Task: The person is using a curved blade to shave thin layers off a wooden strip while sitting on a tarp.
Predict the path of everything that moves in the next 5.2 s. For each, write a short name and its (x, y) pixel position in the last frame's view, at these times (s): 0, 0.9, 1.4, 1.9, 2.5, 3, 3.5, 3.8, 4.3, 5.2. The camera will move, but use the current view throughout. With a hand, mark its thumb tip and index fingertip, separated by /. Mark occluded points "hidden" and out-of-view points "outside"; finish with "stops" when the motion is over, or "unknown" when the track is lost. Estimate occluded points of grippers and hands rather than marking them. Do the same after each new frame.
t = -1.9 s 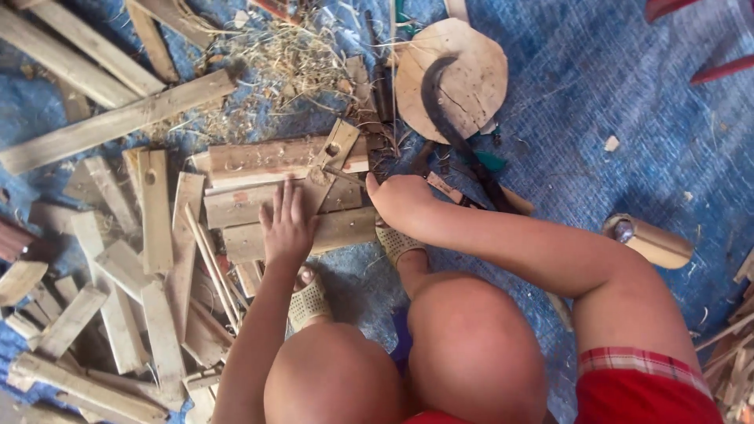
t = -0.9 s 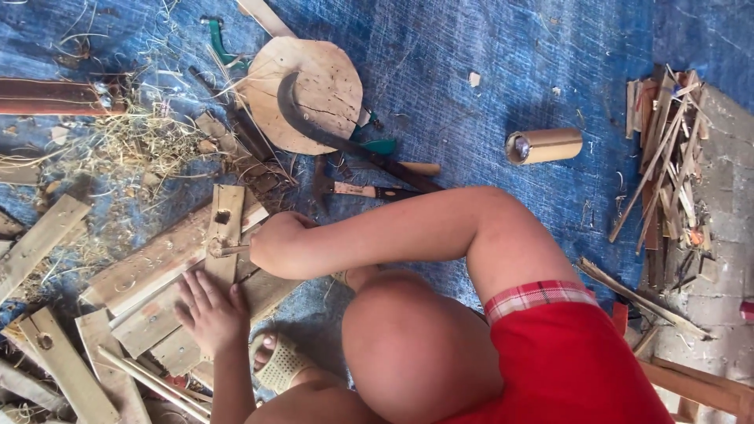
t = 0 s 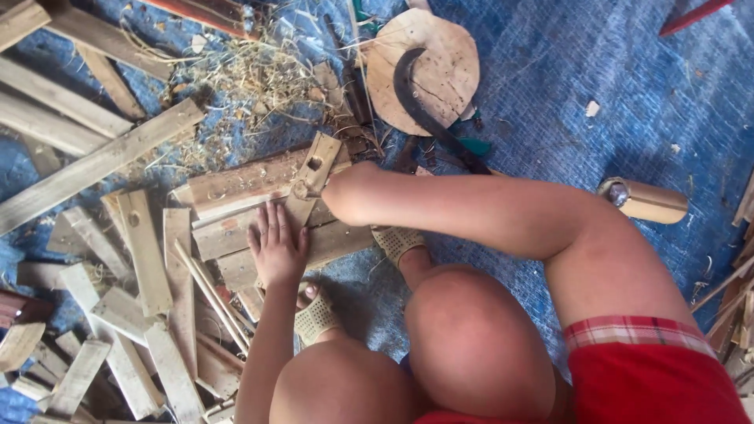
wooden-handled chisel: (336, 196) (359, 195) (357, 193) (361, 205) (366, 201) (363, 201) (358, 191) (355, 183) (351, 215) (361, 193)
right hand: (339, 207)/(351, 202) (364, 195)/(356, 185) (357, 197)/(354, 181) (349, 211)/(361, 203) (377, 203)/(354, 189) (364, 205)/(359, 195) (342, 195)/(359, 193) (359, 185)/(351, 174) (337, 223)/(354, 217) (365, 197)/(346, 185)

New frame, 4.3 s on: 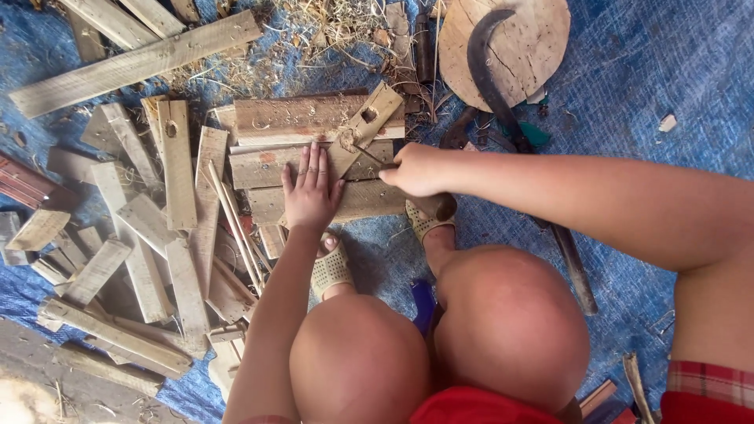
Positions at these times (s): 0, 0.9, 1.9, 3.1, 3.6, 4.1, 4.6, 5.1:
wooden-handled chisel: (398, 175) (410, 155) (423, 156) (412, 159) (414, 171) (399, 173) (416, 150) (414, 129)
right hand: (384, 181)/(399, 178) (413, 160)/(395, 142) (436, 159)/(404, 143) (420, 166)/(403, 145) (416, 185)/(404, 157) (382, 170)/(398, 171) (425, 150)/(391, 131) (464, 149)/(384, 117)

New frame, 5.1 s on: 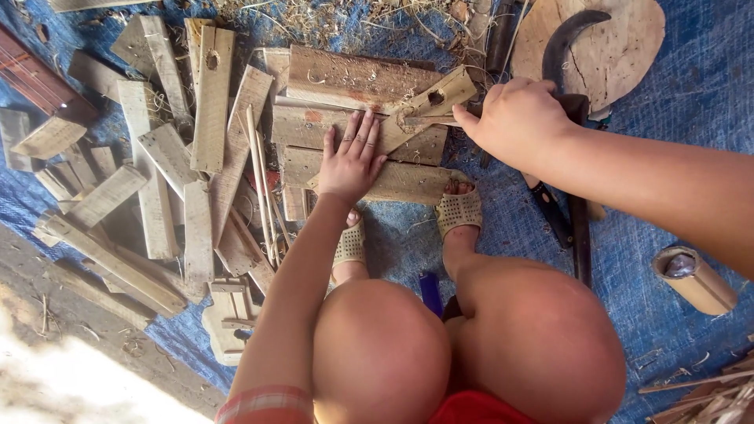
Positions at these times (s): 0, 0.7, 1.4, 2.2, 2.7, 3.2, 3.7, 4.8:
wooden-handled chisel: (485, 118) (460, 152) (479, 118) (460, 158) (475, 142) (446, 171) (472, 172) (466, 155)
right hand: (533, 153)/(457, 97) (468, 159)/(455, 137) (492, 117)/(455, 107) (443, 159)/(467, 168) (486, 139)/(459, 105) (428, 166)/(445, 186) (473, 182)/(480, 158) (457, 159)/(473, 161)

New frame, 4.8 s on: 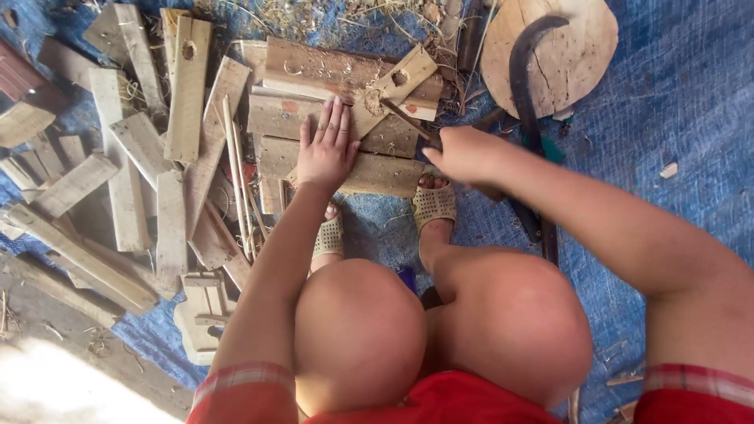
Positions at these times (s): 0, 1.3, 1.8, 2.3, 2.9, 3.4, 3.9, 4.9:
wooden strip with carved holes: (365, 113) (380, 128) (382, 128) (382, 129) (379, 124) (378, 120) (378, 114) (373, 120)
wooden-handled chisel: (441, 146) (490, 111) (478, 113) (471, 148) (469, 139) (473, 119) (468, 127) (430, 169)
left hand: (360, 144)/(347, 108) (369, 153)/(370, 116) (370, 151)/(372, 115) (369, 150)/(371, 115) (368, 146)/(369, 111) (368, 144)/(369, 108) (368, 141)/(366, 103) (365, 147)/(358, 108)
right hand: (432, 149)/(448, 152) (488, 117)/(486, 92) (480, 113)/(466, 87) (456, 139)/(470, 156) (452, 132)/(470, 149) (459, 125)/(477, 120) (460, 132)/(472, 127) (422, 174)/(423, 172)

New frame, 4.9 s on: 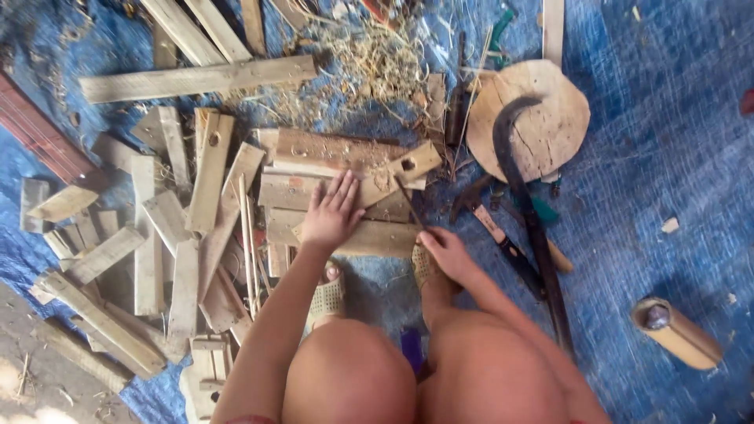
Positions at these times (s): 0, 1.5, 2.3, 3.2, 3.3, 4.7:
wooden-handled chisel: (425, 231) (437, 216) (445, 210) (442, 204) (441, 205) (451, 201)
right hand: (417, 236)/(420, 233) (427, 207)/(447, 225) (432, 202)/(450, 224) (447, 209)/(454, 199) (442, 213)/(453, 211) (450, 201)/(461, 192)

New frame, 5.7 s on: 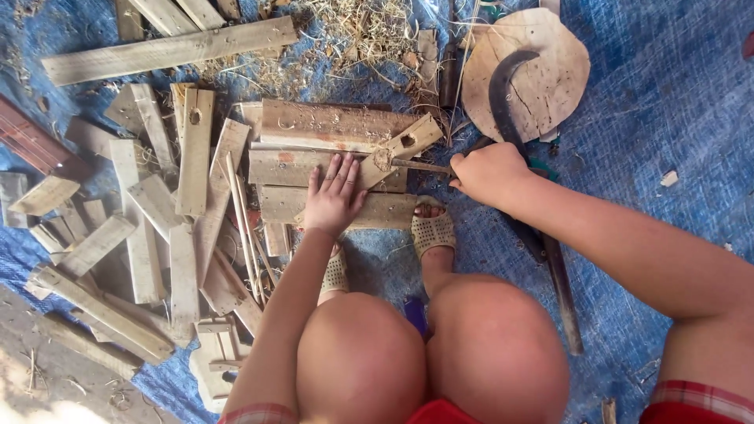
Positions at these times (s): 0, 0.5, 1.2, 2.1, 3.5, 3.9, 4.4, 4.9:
wooden strip with carved holes: (372, 168) (372, 166) (371, 158) (378, 161) (373, 159) (370, 158) (370, 157) (368, 151)
wooden-handled chisel: (459, 173) (461, 175) (443, 181) (461, 180) (439, 194) (439, 173) (445, 186) (434, 179)
right hand: (458, 180)/(468, 163) (457, 170)/(446, 150) (431, 179)/(455, 200) (454, 184)/(473, 180) (423, 190)/(445, 206) (446, 181)/(457, 183) (434, 180)/(453, 202) (437, 185)/(451, 178)

